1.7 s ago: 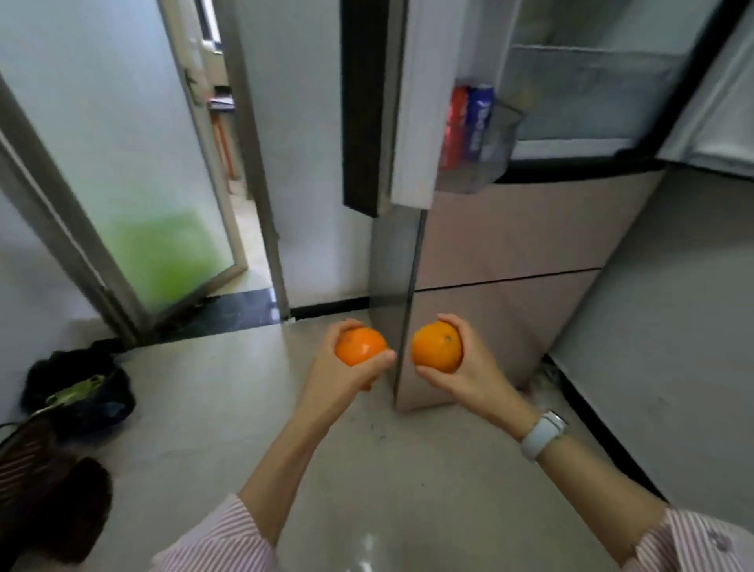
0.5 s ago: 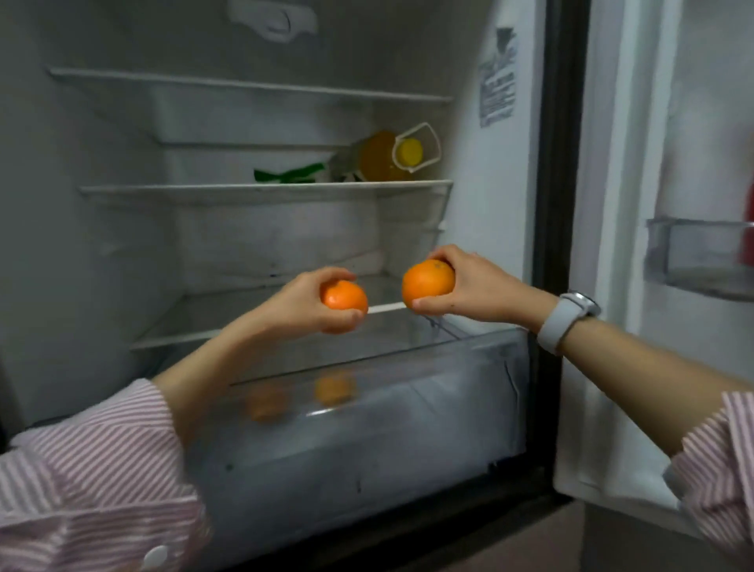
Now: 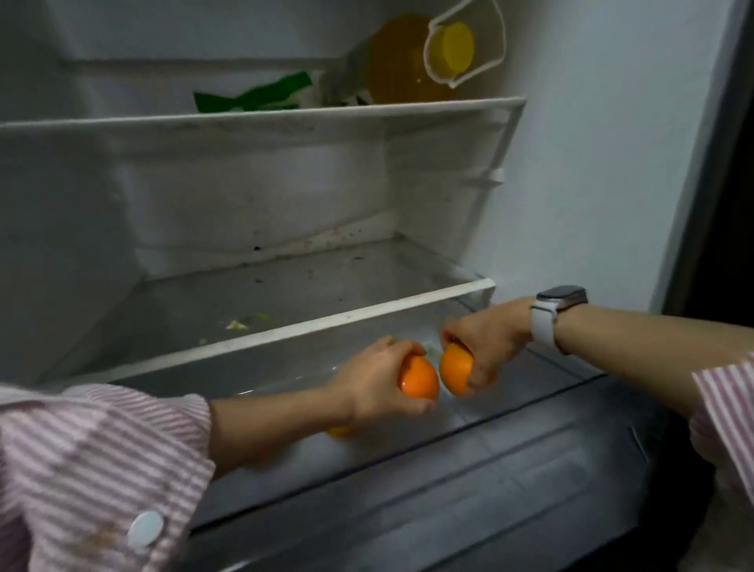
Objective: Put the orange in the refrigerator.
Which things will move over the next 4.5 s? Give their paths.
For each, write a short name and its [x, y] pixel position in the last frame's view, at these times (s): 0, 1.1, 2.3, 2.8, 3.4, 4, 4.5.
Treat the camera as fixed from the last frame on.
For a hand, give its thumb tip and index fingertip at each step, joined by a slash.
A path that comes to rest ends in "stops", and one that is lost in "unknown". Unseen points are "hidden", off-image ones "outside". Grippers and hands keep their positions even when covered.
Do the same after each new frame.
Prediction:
small orange: [417, 379] [397, 394] stops
orange: [458, 368] [473, 396] stops
left hand: [433, 402]/[424, 343] [316, 353]/[294, 305] unknown
right hand: [465, 389]/[447, 351] [436, 348]/[411, 325] unknown

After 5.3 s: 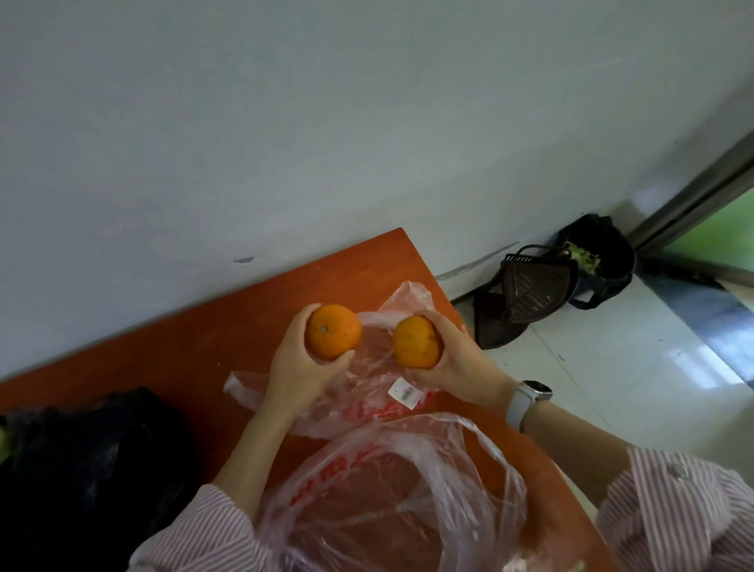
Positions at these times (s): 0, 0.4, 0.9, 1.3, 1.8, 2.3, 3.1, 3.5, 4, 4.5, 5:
orange: [332, 331] [474, 392] hidden hidden hidden hidden hidden hidden hidden hidden hidden
orange: [417, 342] [531, 345] outside hidden hidden hidden hidden hidden hidden hidden hidden
left hand: [353, 352]/[320, 301] [423, 356]/[383, 284] outside unknown
right hand: [398, 369]/[409, 309] [494, 375]/[531, 293] outside unknown

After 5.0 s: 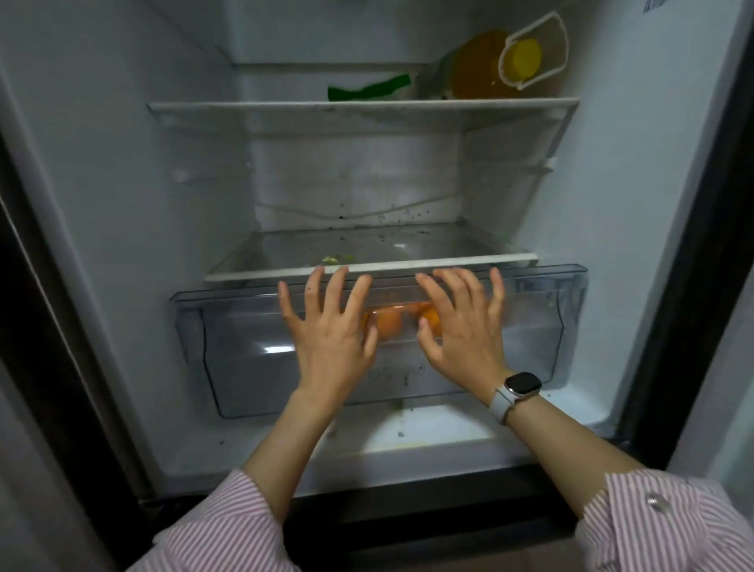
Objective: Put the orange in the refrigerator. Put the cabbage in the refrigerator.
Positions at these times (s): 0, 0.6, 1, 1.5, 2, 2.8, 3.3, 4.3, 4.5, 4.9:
clear refrigerator drawer: [386, 342] [370, 317] outside stops
left hand: [368, 321]/[360, 283] [370, 320]/[355, 266] [339, 568]/[320, 514] unknown
right hand: [422, 318]/[423, 273] [415, 324]/[412, 275] [436, 547]/[415, 511] unknown

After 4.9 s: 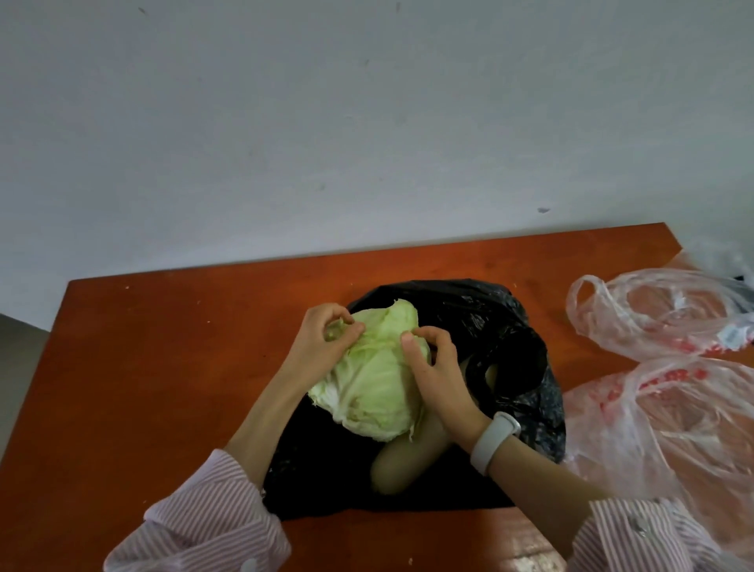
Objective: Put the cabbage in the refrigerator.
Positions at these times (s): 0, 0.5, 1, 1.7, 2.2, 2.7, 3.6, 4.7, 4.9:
green cabbage: [370, 372] [356, 385] [479, 312] hidden hidden hidden hidden hidden hidden
left hand: [364, 323]/[358, 324] [343, 353]/[333, 331] [413, 265]/[372, 193] unknown
right hand: [397, 338]/[409, 330] [361, 356]/[403, 321] [540, 304]/[601, 170] unknown

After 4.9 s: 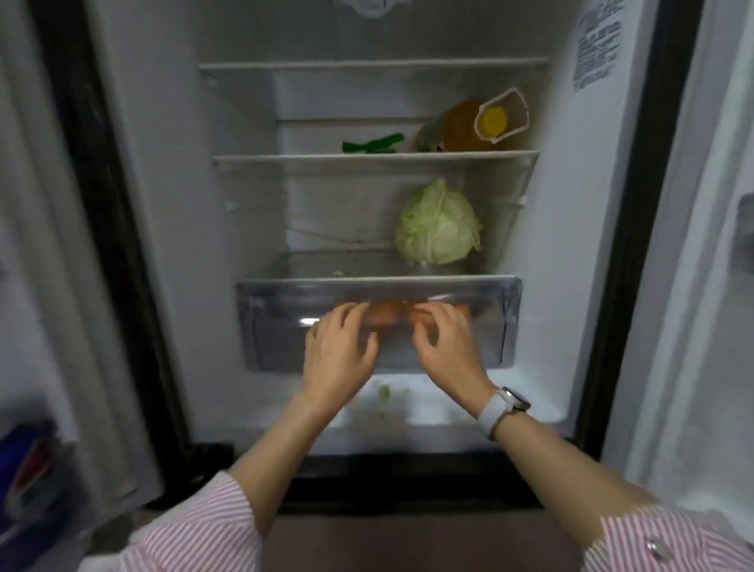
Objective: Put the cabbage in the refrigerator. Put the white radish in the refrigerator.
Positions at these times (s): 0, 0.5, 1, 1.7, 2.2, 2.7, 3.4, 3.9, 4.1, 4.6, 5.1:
left hand: [372, 338]/[364, 313] outside unknown
right hand: [416, 328]/[412, 316] outside unknown

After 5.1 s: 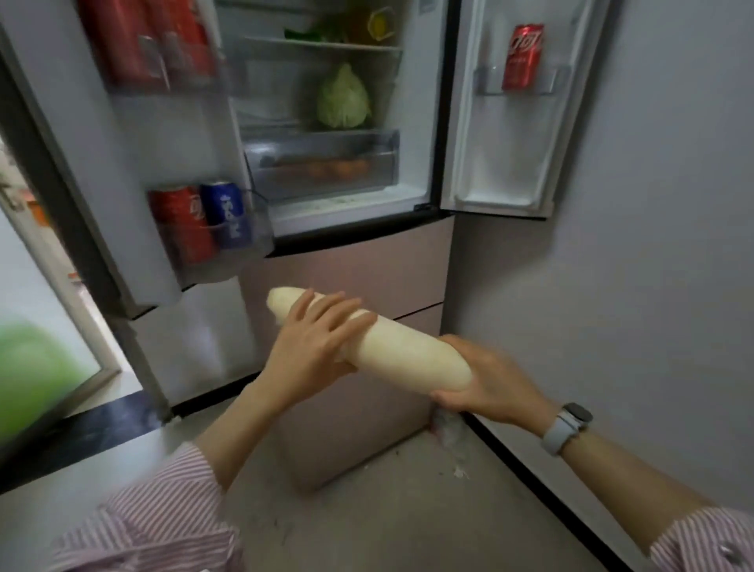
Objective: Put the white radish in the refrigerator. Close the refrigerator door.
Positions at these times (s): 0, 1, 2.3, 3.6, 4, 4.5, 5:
white radish: [377, 346] [349, 26] [301, 100] [309, 112] stops
right refrigerator door: [518, 106] [518, 106] [518, 106] [518, 106] [518, 106] [602, 24] [448, 75]
left hand: [353, 376]/[369, 319] [310, 44]/[301, 18] [282, 106]/[267, 83] [420, 114]/[413, 105] [562, 84]/[552, 63] [488, 82]/[482, 59] [403, 148]/[402, 113]
right hand: [428, 399]/[425, 345] [362, 57]/[370, 35] [312, 111]/[315, 92] [464, 116]/[453, 113] [606, 86]/[596, 81] [554, 112]/[573, 88] [416, 158]/[411, 126]

